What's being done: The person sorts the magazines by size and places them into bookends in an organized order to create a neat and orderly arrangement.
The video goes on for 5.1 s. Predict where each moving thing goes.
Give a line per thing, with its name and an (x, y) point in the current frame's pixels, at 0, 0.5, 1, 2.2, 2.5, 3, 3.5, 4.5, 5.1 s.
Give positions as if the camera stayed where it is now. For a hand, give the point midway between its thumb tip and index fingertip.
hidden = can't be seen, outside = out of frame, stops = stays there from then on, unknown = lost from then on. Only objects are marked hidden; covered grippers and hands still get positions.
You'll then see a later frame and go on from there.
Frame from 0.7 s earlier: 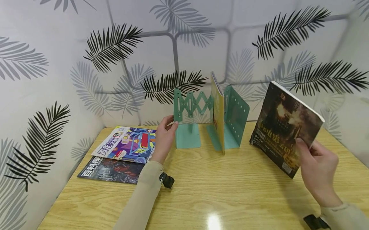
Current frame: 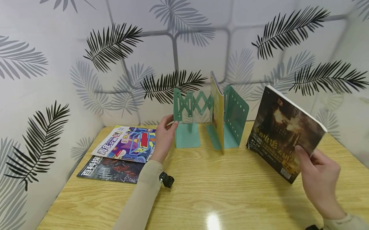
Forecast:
dark brown magazine: (285, 132) (282, 134) (278, 133) (271, 131) (267, 128) (262, 124) (258, 120) (250, 114) (247, 113)
right hand: (289, 144) (288, 145) (283, 143) (276, 140) (273, 136) (268, 131) (263, 127) (254, 120) (251, 119)

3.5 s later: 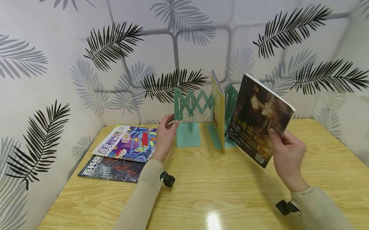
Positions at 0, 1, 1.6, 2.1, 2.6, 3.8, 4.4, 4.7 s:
dark brown magazine: (259, 119) (252, 113) (249, 112) (244, 111) (241, 111) (239, 112) (236, 111) (235, 110)
right hand: (264, 126) (256, 119) (252, 118) (247, 119) (243, 117) (239, 120) (236, 118) (235, 119)

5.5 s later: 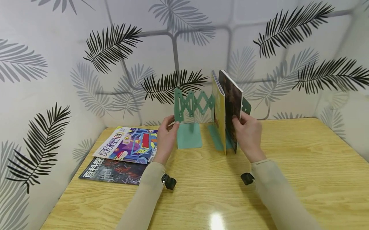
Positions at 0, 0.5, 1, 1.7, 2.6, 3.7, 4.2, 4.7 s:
dark brown magazine: (231, 109) (230, 108) (229, 110) (227, 114) (226, 116) stops
right hand: (230, 118) (228, 118) (227, 118) (223, 119) (223, 119) (247, 106) (243, 110) (242, 112)

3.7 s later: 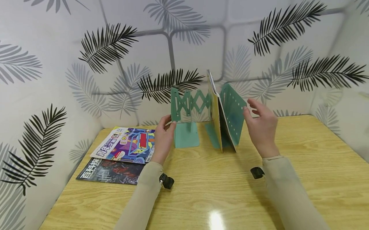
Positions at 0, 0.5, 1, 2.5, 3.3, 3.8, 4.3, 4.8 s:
left hand: (176, 118) (176, 118) (176, 120) (144, 134) (113, 147) (108, 148) (113, 149) (119, 146)
right hand: (242, 104) (239, 108) stops

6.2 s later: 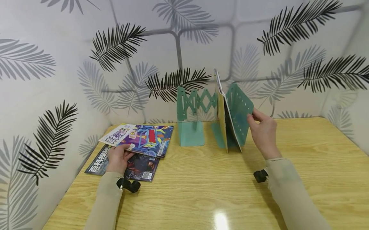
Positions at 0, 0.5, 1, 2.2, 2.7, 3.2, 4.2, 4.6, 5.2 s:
colorful purple cartoon magazine: (139, 139) (137, 136) (139, 129) (145, 127) (149, 128) (151, 131) (157, 142) (165, 145) (180, 143)
left hand: (132, 141) (131, 135) (134, 128) (141, 127) (146, 128) (147, 131) (152, 145) (159, 148) (173, 146)

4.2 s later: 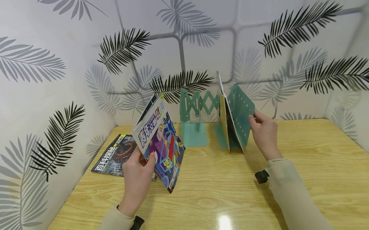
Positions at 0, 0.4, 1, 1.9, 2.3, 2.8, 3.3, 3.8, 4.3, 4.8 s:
colorful purple cartoon magazine: (161, 141) (168, 144) (183, 142) (194, 133) (196, 128) (200, 124) (201, 121) (201, 119) (202, 116) (201, 115)
left hand: (156, 144) (162, 147) (176, 145) (187, 134) (190, 130) (195, 126) (196, 122) (197, 119) (198, 116) (198, 115)

